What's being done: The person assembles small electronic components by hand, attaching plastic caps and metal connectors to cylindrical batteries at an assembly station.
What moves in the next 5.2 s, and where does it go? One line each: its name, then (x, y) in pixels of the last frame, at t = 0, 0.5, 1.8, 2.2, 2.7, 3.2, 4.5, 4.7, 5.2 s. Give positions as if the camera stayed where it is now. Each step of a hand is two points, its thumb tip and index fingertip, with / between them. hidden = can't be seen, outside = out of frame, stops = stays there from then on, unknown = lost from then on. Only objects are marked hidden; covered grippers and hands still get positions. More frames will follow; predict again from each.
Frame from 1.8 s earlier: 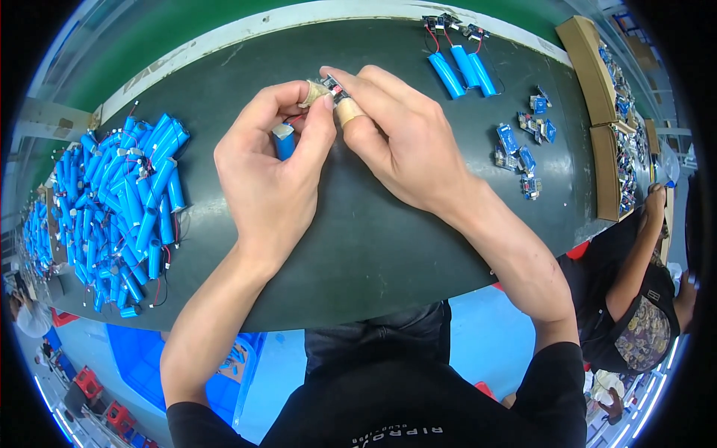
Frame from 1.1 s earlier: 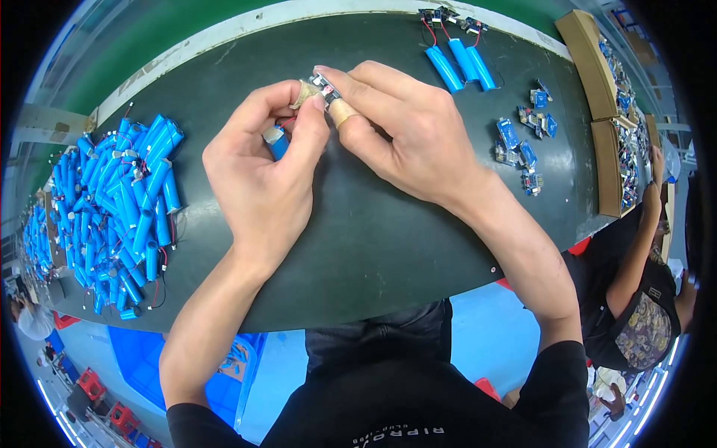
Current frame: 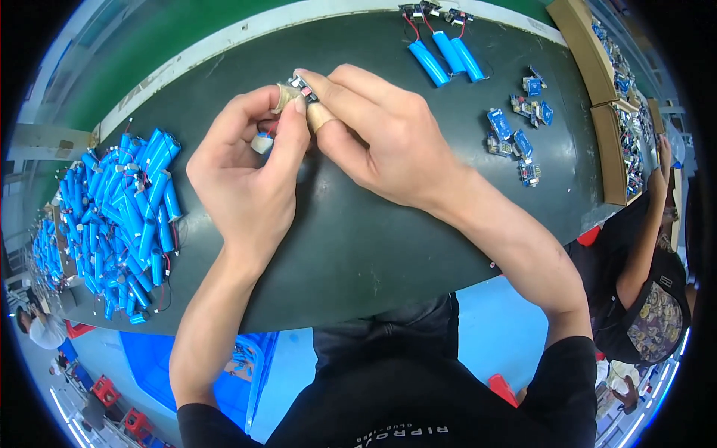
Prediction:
blue cylindrical battery with wires: (263, 142) (268, 148) (285, 149) (375, 100) (381, 38) stops
small circuit board: (303, 88) (303, 89) (310, 89) (352, 47) outside stops
blue cylindrical battery with wires: hidden hidden hidden hidden hidden hidden (195, 265) (281, 295) (316, 292)
left hand: (299, 111)/(290, 95) (299, 115)/(286, 96) (308, 117)/(290, 105) (269, 93)/(250, 86) (268, 77)/(261, 75) (130, 144)/(117, 137) (233, 276)/(179, 249) (323, 332)/(280, 256) (414, 287)/(420, 249)
right hand: (323, 122)/(300, 78) (321, 115)/(293, 70) (332, 109)/(302, 63) (386, 54)/(365, 36) (438, 51)/(429, 37) (377, 114)/(369, 106) (327, 216)/(320, 197) (403, 305)/(376, 304) (476, 257)/(437, 254)

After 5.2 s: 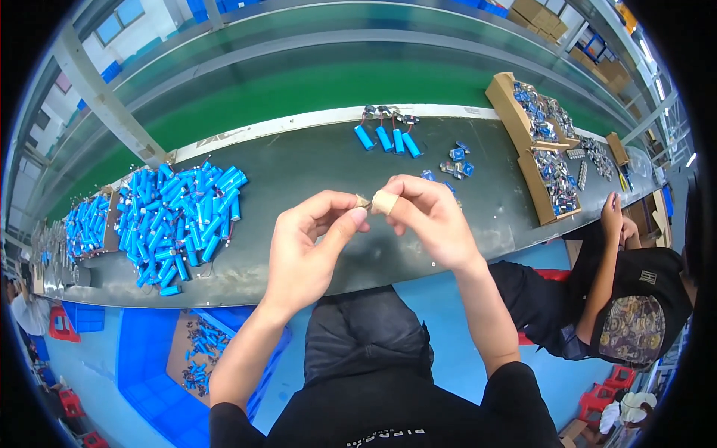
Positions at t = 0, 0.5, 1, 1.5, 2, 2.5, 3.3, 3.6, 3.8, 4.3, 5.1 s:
blue cylindrical battery with wires: (324, 224) (337, 229) (344, 232) (340, 205) (305, 179) (302, 181) (308, 186) stops
small circuit board: (428, 176) (428, 176) (428, 176) (428, 176) (388, 166) (345, 157) (337, 160) (337, 161) (336, 163) (335, 165) (335, 160)
left hand: (361, 216)/(364, 207) (359, 213)/(361, 207) (365, 216)/(364, 206) (367, 201)/(365, 192) (329, 166)/(326, 163) stops
right hand: (382, 203)/(372, 210) (385, 214)/(381, 211) (388, 203)/(378, 207) (386, 191)/(378, 194) (416, 159)/(419, 162) (355, 149)/(331, 159) (345, 172)/(325, 158) (343, 174)/(326, 158) (340, 174)/(328, 159) (337, 176)/(328, 165) (340, 172)/(331, 150)

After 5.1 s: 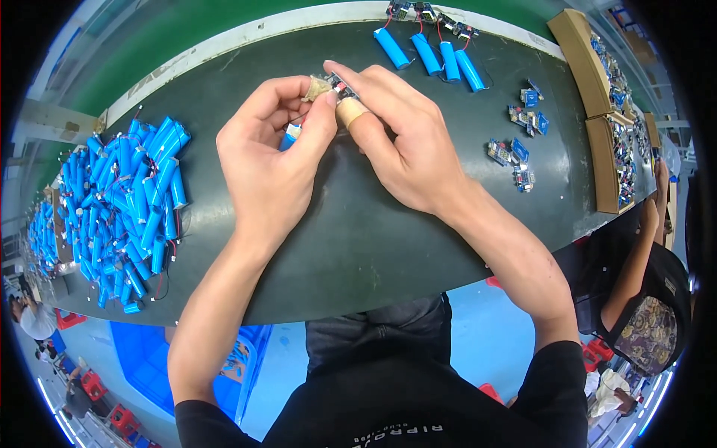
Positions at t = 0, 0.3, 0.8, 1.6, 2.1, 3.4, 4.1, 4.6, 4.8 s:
blue cylindrical battery with wires: (290, 137) (294, 142) (291, 145) (287, 148) (289, 146) (296, 155) hidden hidden hidden
small circuit board: (341, 87) (334, 86) (332, 87) (328, 96) (328, 94) (322, 96) (329, 92) (332, 85) (328, 86)
left hand: (330, 102)/(321, 88) (329, 102)/(322, 91) (325, 103)/(318, 91) (319, 109)/(316, 95) (323, 107)/(317, 94) (321, 121)/(309, 99) (326, 120)/(308, 101) (331, 117)/(317, 98) (328, 117)/(317, 98)
right hand: (348, 109)/(330, 69) (348, 108)/(330, 67) (344, 111)/(328, 68) (339, 119)/(322, 79) (335, 119)/(319, 77) (340, 122)/(316, 70) (342, 114)/(322, 65) (347, 109)/(328, 62) (345, 108)/(323, 62)

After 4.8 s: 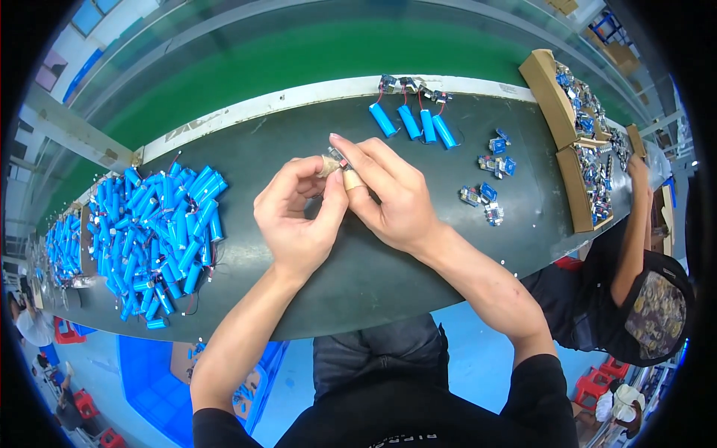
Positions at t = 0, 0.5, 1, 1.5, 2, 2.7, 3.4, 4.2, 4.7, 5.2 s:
small circuit board: (337, 157) (342, 154) (386, 92) (387, 100) stops
blue cylindrical battery with wires: hidden hidden hidden hidden hidden (211, 226) (342, 228) hidden hidden (299, 182)
small circuit board: (469, 196) (469, 196) (469, 196) (469, 196) (469, 196) (469, 196) (469, 196) (460, 186) (454, 179) (357, 146)
left hand: (337, 178)/(330, 164) (341, 174)/(334, 161) (326, 155)/(315, 143) (286, 139)/(278, 129) (199, 197)/(190, 197) (179, 183)/(193, 182) (380, 208)/(371, 191) (363, 182)/(362, 179) (356, 171)/(353, 168) (321, 156)/(318, 156)
right hand: (349, 172)/(334, 139) (352, 169)/(338, 136) (405, 95)/(392, 76) (388, 182)/(386, 173) (384, 177)/(382, 169) (379, 183)/(372, 169) (400, 191)/(387, 194) (432, 171)/(426, 164) (460, 186)/(466, 172) (356, 162)/(338, 145)

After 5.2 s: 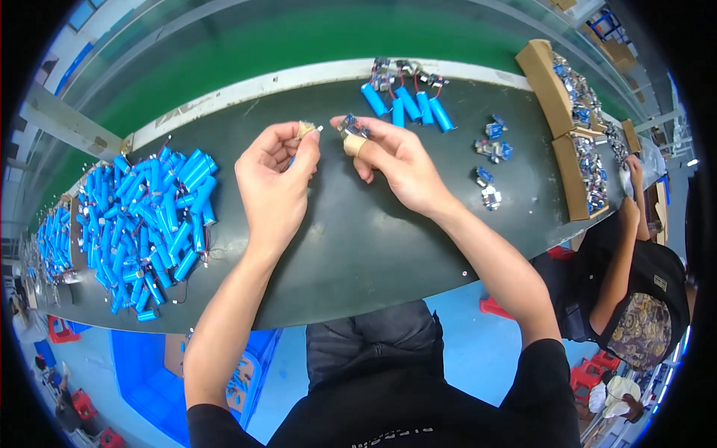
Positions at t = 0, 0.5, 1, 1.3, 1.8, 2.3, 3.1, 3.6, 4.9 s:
blue cylindrical battery with wires: (292, 161) (301, 173) (303, 175) (303, 177) (305, 177) (303, 177) (312, 186) (307, 192) (310, 198)
small circuit board: (352, 125) (338, 134) (339, 137) (339, 139) (339, 138) (335, 139) (338, 140) (335, 134) (336, 141)
left hand: (315, 135)/(312, 135) (331, 145)/(324, 137) (331, 147)/(322, 137) (327, 149)/(321, 139) (329, 147)/(321, 137) (331, 147)/(323, 139) (331, 145)/(330, 142) stops
right hand: (352, 141)/(333, 125) (348, 150)/(327, 126) (344, 154)/(332, 128) (345, 158)/(335, 131) (342, 157)/(333, 133) (343, 160)/(333, 133) (348, 156)/(336, 129) (342, 153)/(334, 118) (343, 160)/(333, 133)

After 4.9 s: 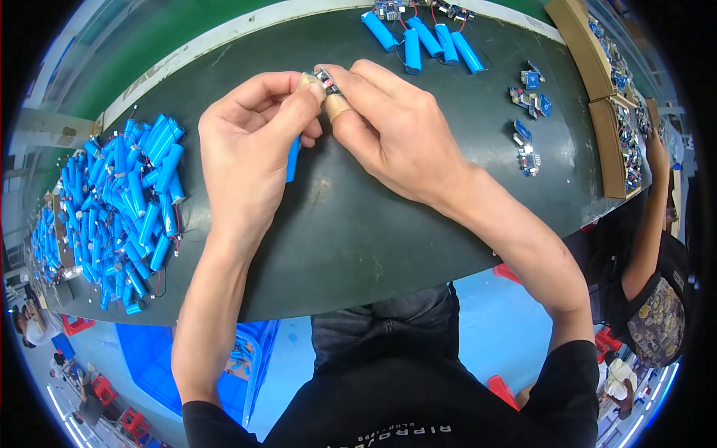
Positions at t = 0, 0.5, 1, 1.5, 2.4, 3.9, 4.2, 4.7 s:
blue cylindrical battery with wires: (292, 159) (284, 125) (287, 132) (282, 131) (280, 124) (289, 126) (291, 132) (285, 138)
small circuit board: (326, 82) (325, 73) (323, 76) (321, 79) (319, 74) (321, 68) (324, 73) (317, 74)
left hand: (314, 88)/(319, 87) (316, 90)/(307, 78) (317, 95)/(307, 80) (314, 97)/(308, 84) (311, 96)/(304, 81) (317, 96)/(295, 80) (318, 102)/(294, 84) (315, 102)/(300, 86)
right hand: (337, 106)/(321, 72) (338, 96)/(318, 60) (340, 99)/(322, 64) (338, 108)/(322, 69) (335, 108)/(323, 65) (338, 93)/(320, 49) (340, 96)/(319, 51) (338, 104)/(312, 57)

